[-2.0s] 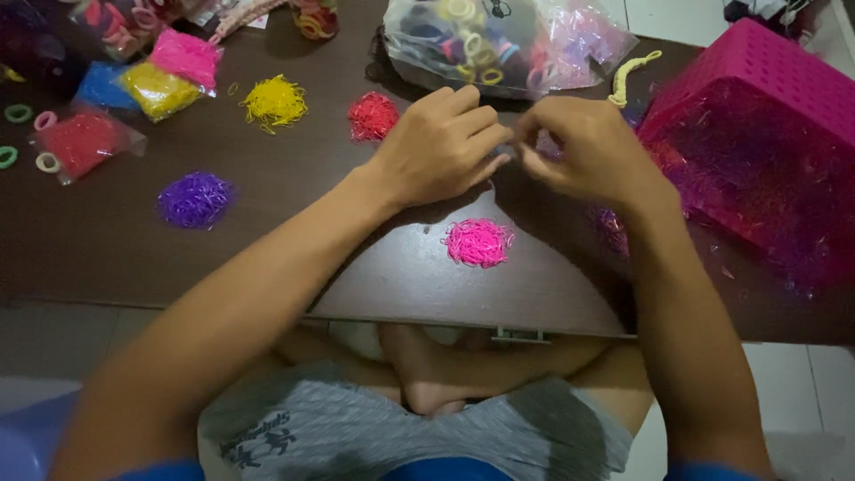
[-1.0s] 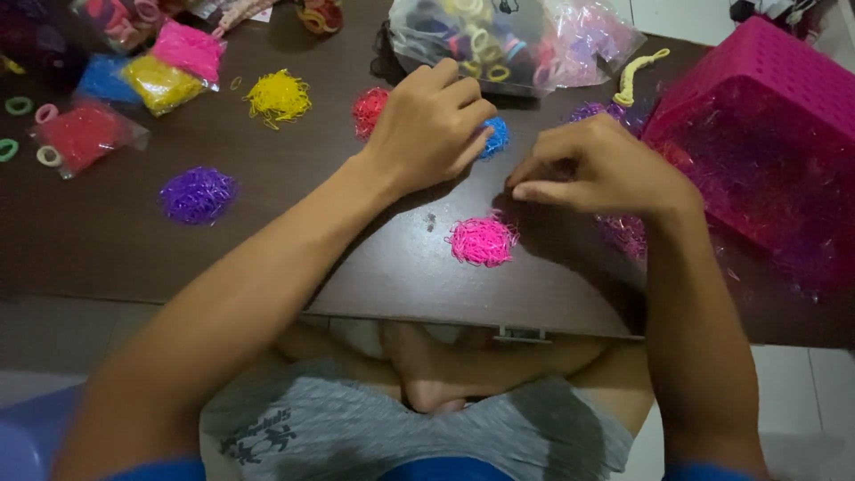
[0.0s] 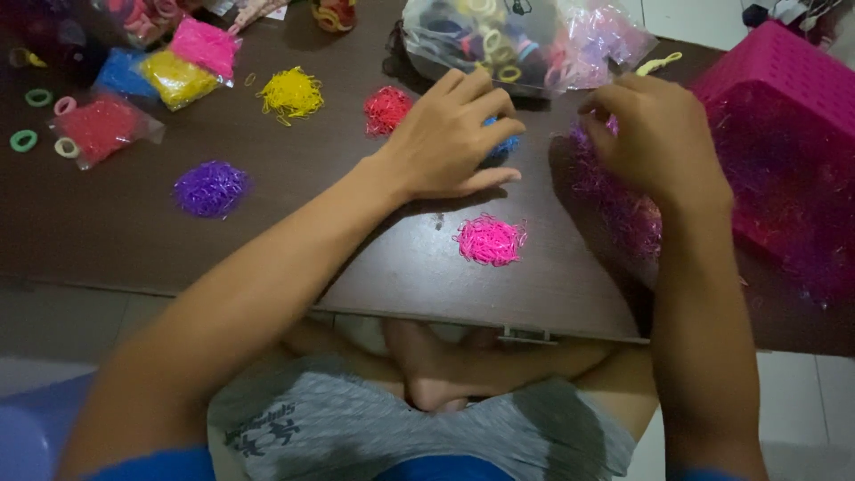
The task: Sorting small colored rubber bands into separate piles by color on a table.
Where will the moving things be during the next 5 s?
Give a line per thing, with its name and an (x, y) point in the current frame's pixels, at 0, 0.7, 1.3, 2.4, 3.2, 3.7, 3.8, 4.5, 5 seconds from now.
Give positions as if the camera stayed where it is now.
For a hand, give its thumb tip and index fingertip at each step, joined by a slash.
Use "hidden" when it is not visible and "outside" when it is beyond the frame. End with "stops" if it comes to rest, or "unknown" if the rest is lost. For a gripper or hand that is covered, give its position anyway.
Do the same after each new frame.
left hand: (519, 169)/(517, 123) (515, 148)/(509, 106) (510, 145)/(507, 104) (497, 113)/(492, 111) (502, 121)/(495, 117) (499, 119)/(495, 117) (499, 119)/(495, 118) (500, 119)/(494, 117) (504, 124)/(498, 110)
right hand: (598, 120)/(594, 108) (582, 112)/(588, 99) (570, 107)/(580, 99) (522, 114)/(531, 110) (515, 117)/(524, 114) (517, 120)/(522, 116) (516, 120)/(523, 117) (517, 121)/(527, 114) (524, 122)/(532, 118)

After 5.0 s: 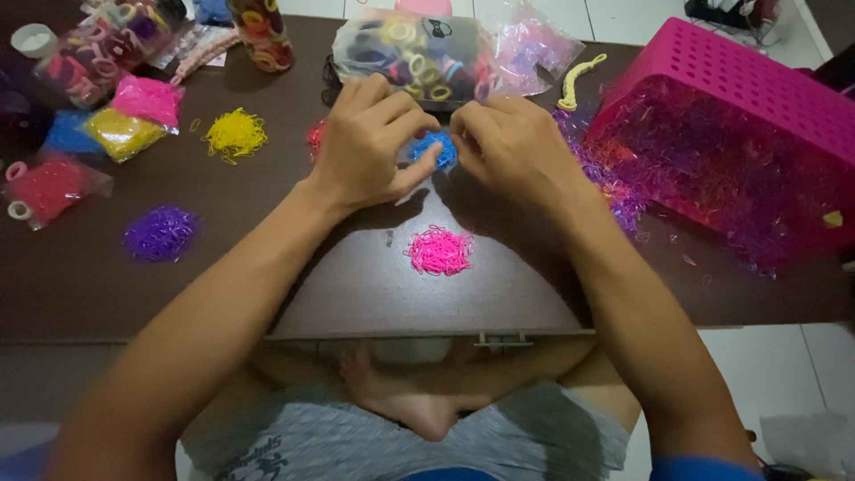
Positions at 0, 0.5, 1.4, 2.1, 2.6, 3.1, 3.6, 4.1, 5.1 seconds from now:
small purple rubber band: (449, 136) (444, 138) (440, 139) (136, 189) (143, 210) hidden hidden hidden hidden
left hand: (438, 139)/(430, 127) (436, 136)/(429, 135) (436, 140)/(433, 133) (129, 197)/(124, 185) (129, 219)/(128, 209) (134, 224)/(115, 203) (135, 221)/(106, 203) (139, 219)/(103, 201) (139, 219)/(99, 199)
right hand: (460, 134)/(464, 130) (456, 137)/(460, 130) (455, 132)/(458, 134) (456, 128)/(463, 132) (475, 114)/(475, 114) (526, 137)/(516, 128) (551, 169)/(529, 158) (540, 169)/(526, 157) (539, 165)/(522, 158)

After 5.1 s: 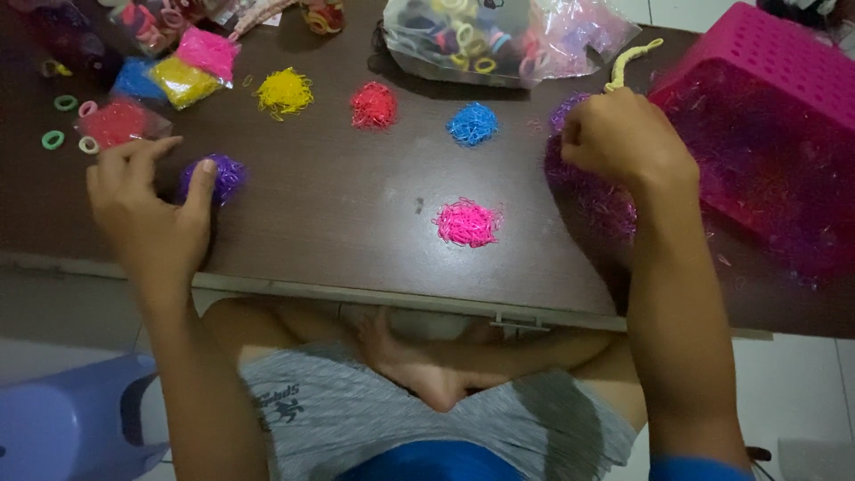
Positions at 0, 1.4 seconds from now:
left hand: (206, 165)/(175, 143) (472, 117)/(468, 117)
right hand: (586, 148)/(569, 140) (510, 123)/(502, 118)

